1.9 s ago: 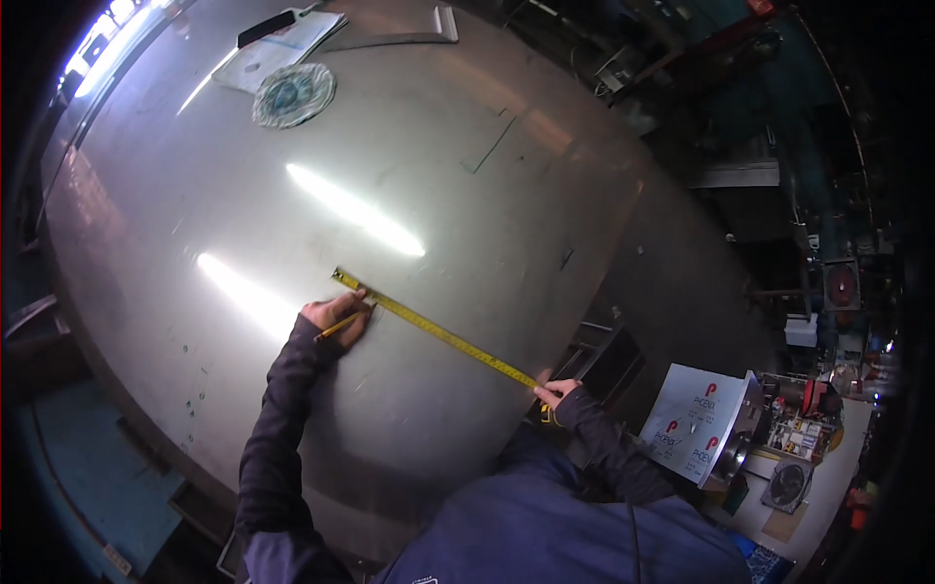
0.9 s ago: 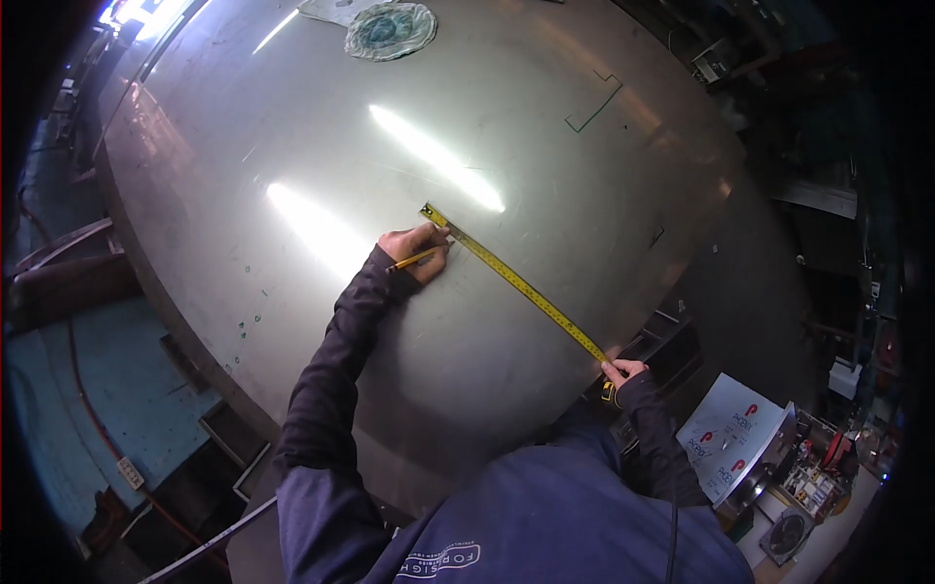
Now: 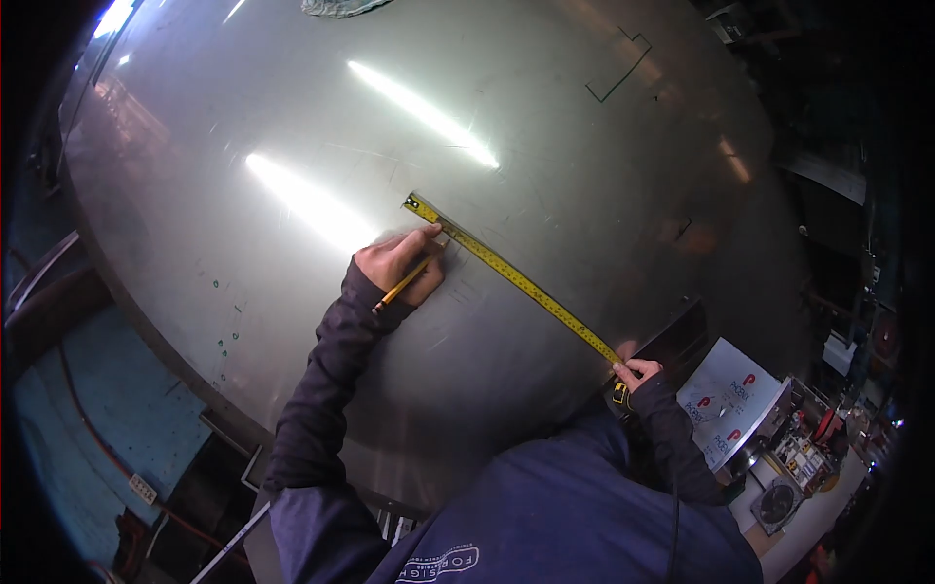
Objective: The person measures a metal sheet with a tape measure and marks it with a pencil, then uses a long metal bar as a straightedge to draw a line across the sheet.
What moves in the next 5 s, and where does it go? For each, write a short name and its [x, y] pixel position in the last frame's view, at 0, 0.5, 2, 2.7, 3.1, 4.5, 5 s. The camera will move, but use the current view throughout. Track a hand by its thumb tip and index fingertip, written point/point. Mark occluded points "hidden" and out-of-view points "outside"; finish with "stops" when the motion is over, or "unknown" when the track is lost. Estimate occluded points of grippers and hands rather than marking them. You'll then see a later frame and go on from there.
yellow and black tape measure: [621, 393] [622, 393] [623, 394] [625, 397] [621, 408] [673, 159] [673, 159]
yellow pencil: [403, 283] [403, 284] [415, 283] hidden hidden [522, 375] [525, 374]
left hand: [431, 257]/[431, 252] [431, 259]/[436, 239] [437, 263]/[441, 234] [451, 269]/[441, 243] [397, 343]/[400, 333] [541, 357]/[532, 356] [533, 364]/[520, 356]
right hand: [617, 364]/[621, 370] [615, 364]/[621, 374] [615, 365]/[619, 372] [612, 363]/[618, 368] [609, 382]/[620, 362] [660, 242]/[661, 234] [716, 206]/[715, 201]

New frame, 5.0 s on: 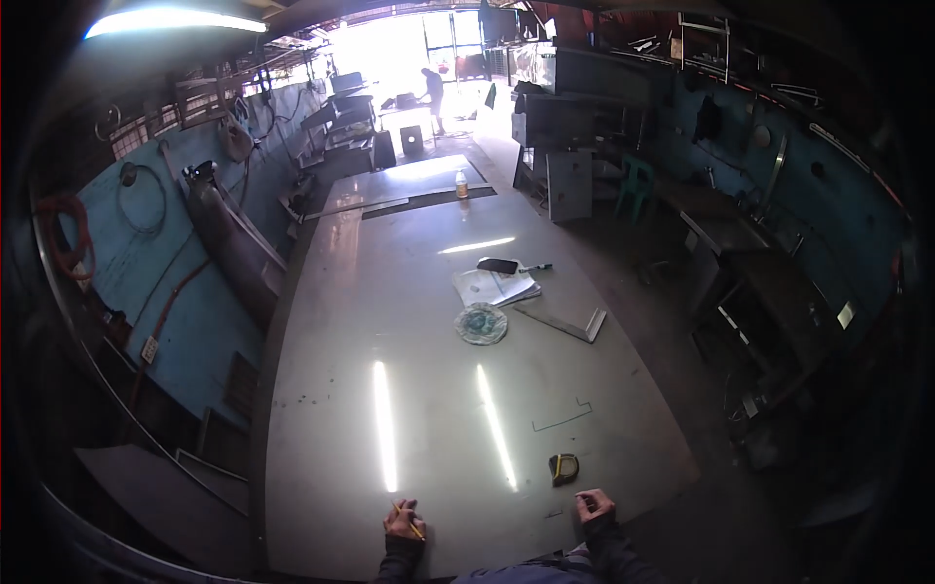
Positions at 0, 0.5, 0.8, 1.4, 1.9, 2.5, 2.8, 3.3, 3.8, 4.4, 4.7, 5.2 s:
yellow pencil: [409, 521] [636, 512] [745, 474] [782, 438] [774, 360] [681, 272] [635, 272] [572, 301] [569, 309] [573, 312] [561, 321] [567, 353]
metal try square: [567, 327] [567, 327] [567, 327] [567, 327] [567, 327] [567, 327] [567, 327] [567, 327] [548, 322] [556, 328] [553, 333] [547, 349]
left hand: [417, 521]/[414, 511] [648, 483]/[643, 450] [741, 493]/[754, 460] [778, 438]/[781, 419] [744, 364]/[741, 365] [683, 309]/[680, 308] [643, 292]/[640, 295] [579, 298]/[577, 300] [569, 303]/[568, 309] [571, 306]/[570, 313] [564, 313]/[561, 323] [569, 343]/[565, 356]
right hand: [578, 499]/[579, 496] [703, 475]/[699, 470] [750, 490]/[746, 484] [780, 444]/[780, 440] [773, 361]/[771, 359] [682, 273]/[677, 272] [641, 274]/[638, 270] [580, 265]/[569, 262] [498, 264]/[485, 259] [514, 292]/[487, 290] [510, 284]/[484, 281] [507, 282]/[486, 280]

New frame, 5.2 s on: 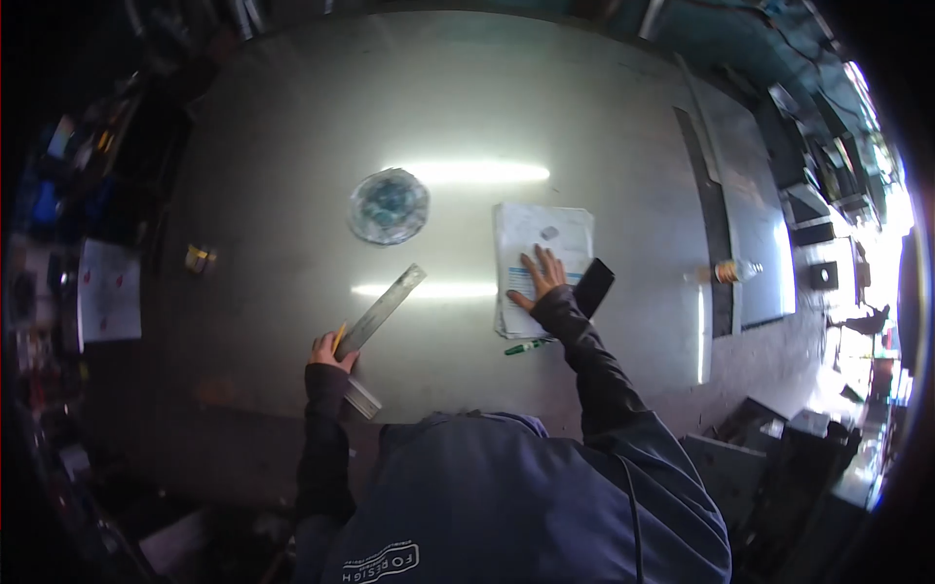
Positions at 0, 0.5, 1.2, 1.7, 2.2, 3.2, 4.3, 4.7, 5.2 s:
yellow pencil: [337, 340] [431, 279] [425, 374] [477, 498] [523, 477] hidden [565, 380] [444, 521] [347, 547]
metal try square: [371, 320] [470, 253] [531, 274] stops
stack of papers: [544, 269] [547, 265] [567, 276] stops
green marker pen: [529, 346] [529, 346] [529, 346] [593, 352] [617, 329] [627, 294] [576, 315] stops
long flat metal bar: [716, 153] [716, 153] [716, 153] [716, 153] [716, 153] [720, 188] [760, 104] [498, 38] [313, 297]
left hand: [355, 353]/[336, 336] [454, 292]/[443, 293] [444, 375]/[433, 370] [483, 498]/[477, 491] [532, 471]/[523, 468] [670, 303]/[656, 291] [572, 380]/[561, 390] [453, 523]/[452, 520] [347, 545]/[350, 535]
right hand: [513, 294]/[525, 256] [532, 310]/[529, 294] [602, 390]/[612, 375] [605, 370]/[607, 360] [707, 323]/[711, 319] [729, 309]/[743, 291] [770, 305]/[781, 290] [623, 385]/[636, 351] [382, 474]/[395, 447]

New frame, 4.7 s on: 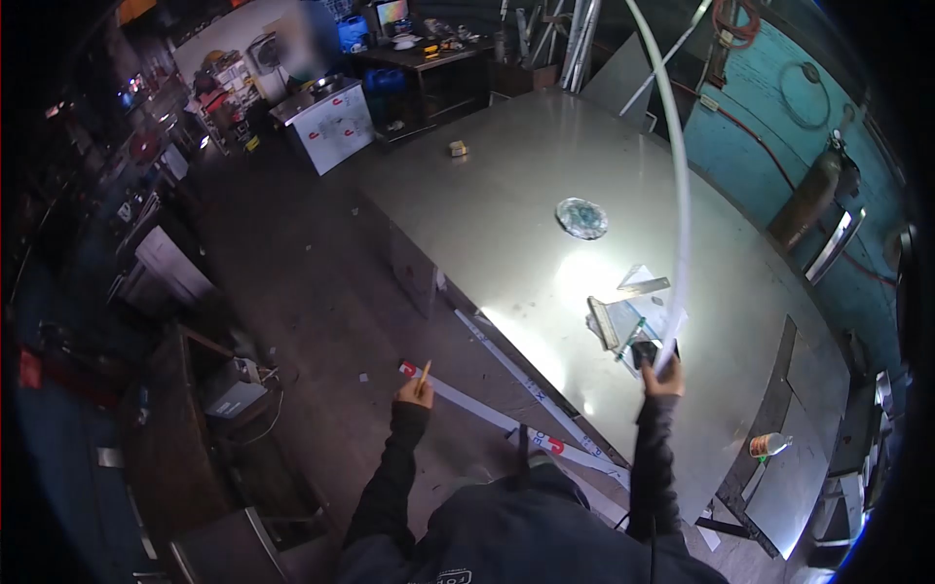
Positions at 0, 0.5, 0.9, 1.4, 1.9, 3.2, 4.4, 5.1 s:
yellow and black tape measure: [457, 149] [457, 149] [457, 149] [457, 149] [460, 152] [385, 223] [487, 190] [487, 190]
yellow pencil: [424, 377] [345, 318] [326, 260] [311, 206] [282, 174] [420, 114] [477, 111] [481, 112]
long flat metal bar: [681, 168] [486, 216] [423, 181] [395, 149] [353, 136] [488, 146] [534, 155] [527, 129]
left hand: [428, 382]/[426, 386] [350, 312]/[357, 318] [368, 248]/[364, 250] [323, 213]/[322, 208] [287, 181]/[291, 176] [413, 124]/[427, 118] [474, 116]/[481, 119] [482, 114]/[484, 120]
right hand: [642, 363]/[663, 349] [436, 306]/[456, 313] [336, 269]/[344, 276] [415, 191]/[426, 185] [451, 162]/[462, 145] [378, 230]/[390, 223] [466, 159]/[480, 158] [526, 145]/[542, 148]

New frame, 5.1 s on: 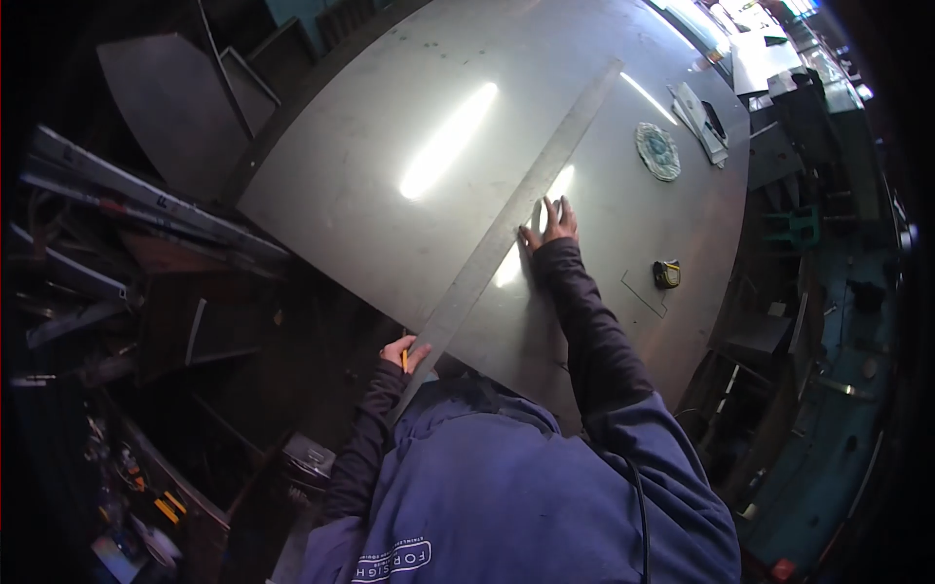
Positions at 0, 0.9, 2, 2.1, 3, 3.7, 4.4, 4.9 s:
yellow pencil: [405, 355] [385, 345] stops
long flat metal bar: [504, 229] [493, 231] [506, 210] [506, 209] [504, 209] [490, 231] [503, 208] [500, 212]
left hand: [430, 348]/[421, 342] [410, 334]/[403, 333] stops
right hand: [522, 230]/[548, 197] [512, 199]/[535, 169] stops

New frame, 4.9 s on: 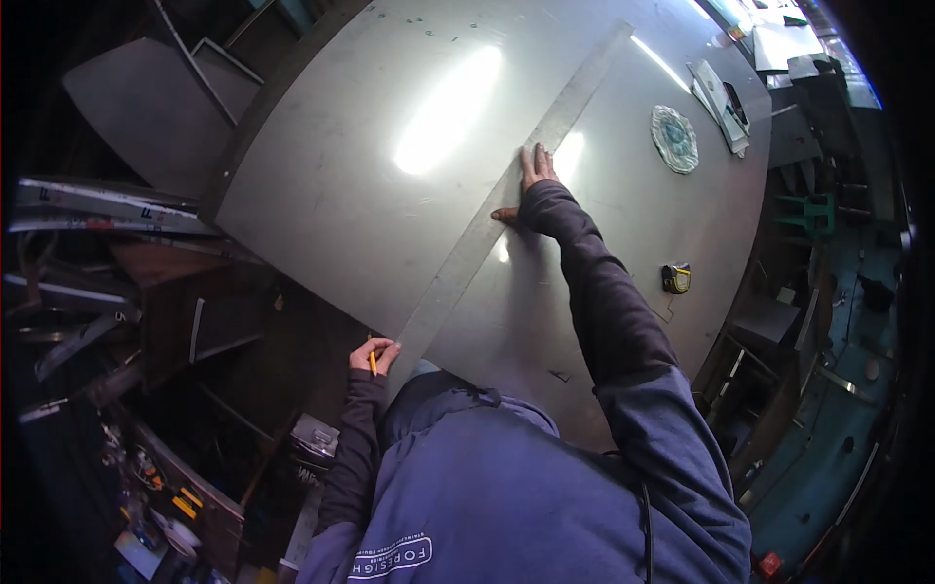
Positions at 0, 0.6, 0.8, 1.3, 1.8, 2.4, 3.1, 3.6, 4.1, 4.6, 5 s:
yellow pencil: [373, 358] [374, 357] [344, 362] [509, 100] [533, 69] [562, 35] [573, 48] [538, 98] [365, 383] [519, 102] [585, 41]
long flat metal bar: [494, 215] [482, 234] [486, 229] [533, 162] [543, 141] hidden hidden [538, 146] [488, 223] [539, 151] [547, 134]
left hand: [398, 345]/[393, 345] [396, 345]/[394, 345] [354, 335]/[354, 326] [515, 91]/[509, 95] [581, 60]/[570, 57] [569, 44]/[563, 36] [584, 49]/[577, 46] [547, 101]/[543, 101] [371, 382]/[373, 370] [524, 95]/[519, 97] [593, 41]/[585, 40]

